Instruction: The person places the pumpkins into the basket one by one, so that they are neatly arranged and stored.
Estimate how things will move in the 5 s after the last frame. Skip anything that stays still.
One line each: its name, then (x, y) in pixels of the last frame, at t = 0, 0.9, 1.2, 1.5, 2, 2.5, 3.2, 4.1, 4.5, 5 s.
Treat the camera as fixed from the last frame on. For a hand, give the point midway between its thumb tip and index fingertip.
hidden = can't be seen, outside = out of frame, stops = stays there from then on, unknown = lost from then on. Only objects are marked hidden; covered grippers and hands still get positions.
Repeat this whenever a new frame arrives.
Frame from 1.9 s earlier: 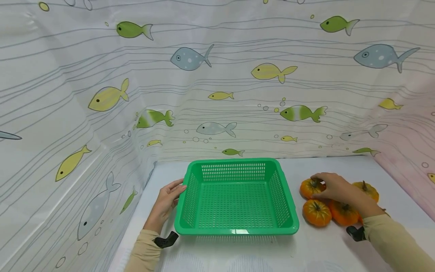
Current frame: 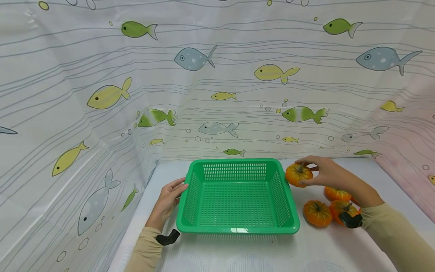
small orange pumpkin: (298, 175) (266, 173) (254, 175) (243, 178) (229, 181) (219, 186) (214, 188) stops
right hand: (294, 174) (261, 174) (248, 176) (237, 178) (223, 181) (213, 185) (207, 187) (210, 183) (213, 179) (223, 172)

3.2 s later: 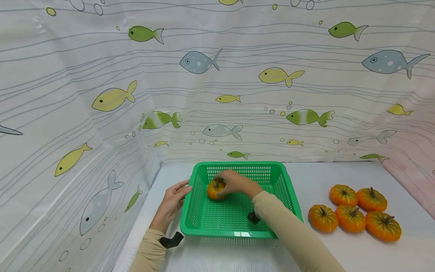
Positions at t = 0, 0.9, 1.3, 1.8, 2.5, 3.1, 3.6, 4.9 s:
right hand: (211, 189) (213, 186) (216, 181) (227, 175) (258, 166) (286, 173) (313, 183) (341, 198)

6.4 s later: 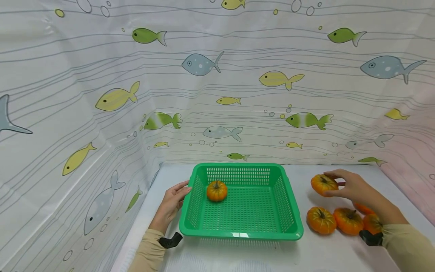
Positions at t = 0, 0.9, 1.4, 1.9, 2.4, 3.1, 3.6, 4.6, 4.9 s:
small orange pumpkin: (324, 185) (305, 175) (293, 174) (279, 175) (269, 177) (255, 178) (245, 185) (239, 190) (237, 191)
right hand: (320, 185) (301, 175) (288, 174) (274, 175) (264, 177) (250, 180) (239, 187) (233, 192) (232, 192)

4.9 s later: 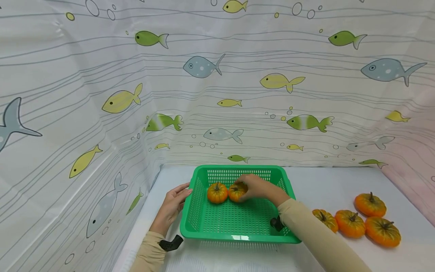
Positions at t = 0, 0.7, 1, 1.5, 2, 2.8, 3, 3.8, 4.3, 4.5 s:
right hand: (233, 195) (233, 195) (233, 194) (232, 191) (236, 182) (257, 176) (263, 176) (289, 176) (309, 181) (316, 182)

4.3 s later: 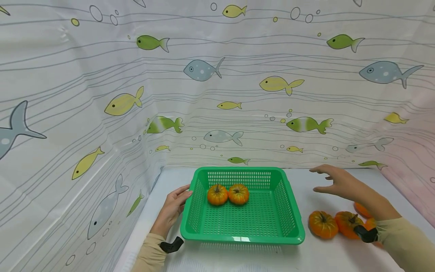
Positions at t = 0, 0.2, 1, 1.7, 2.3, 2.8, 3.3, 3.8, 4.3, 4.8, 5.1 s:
small orange pumpkin: (368, 209) (368, 209) (368, 209) (368, 209) (369, 206) (369, 206) (368, 204) (359, 198) (349, 194) (339, 192) (334, 189)
right hand: (308, 182) (315, 183) (351, 191) (366, 202) (369, 204) (369, 204) (367, 201) (357, 196) (347, 193) (336, 191) (330, 189)

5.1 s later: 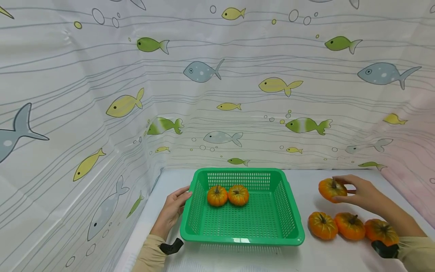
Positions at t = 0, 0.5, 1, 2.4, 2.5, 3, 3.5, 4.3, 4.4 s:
small orange pumpkin: (333, 190) (319, 184) (305, 181) (269, 184) (267, 185) (262, 188) (259, 191) (260, 194) (260, 194)
right hand: (330, 190) (315, 185) (301, 182) (264, 185) (263, 186) (256, 190) (254, 193) (255, 198) (255, 198)

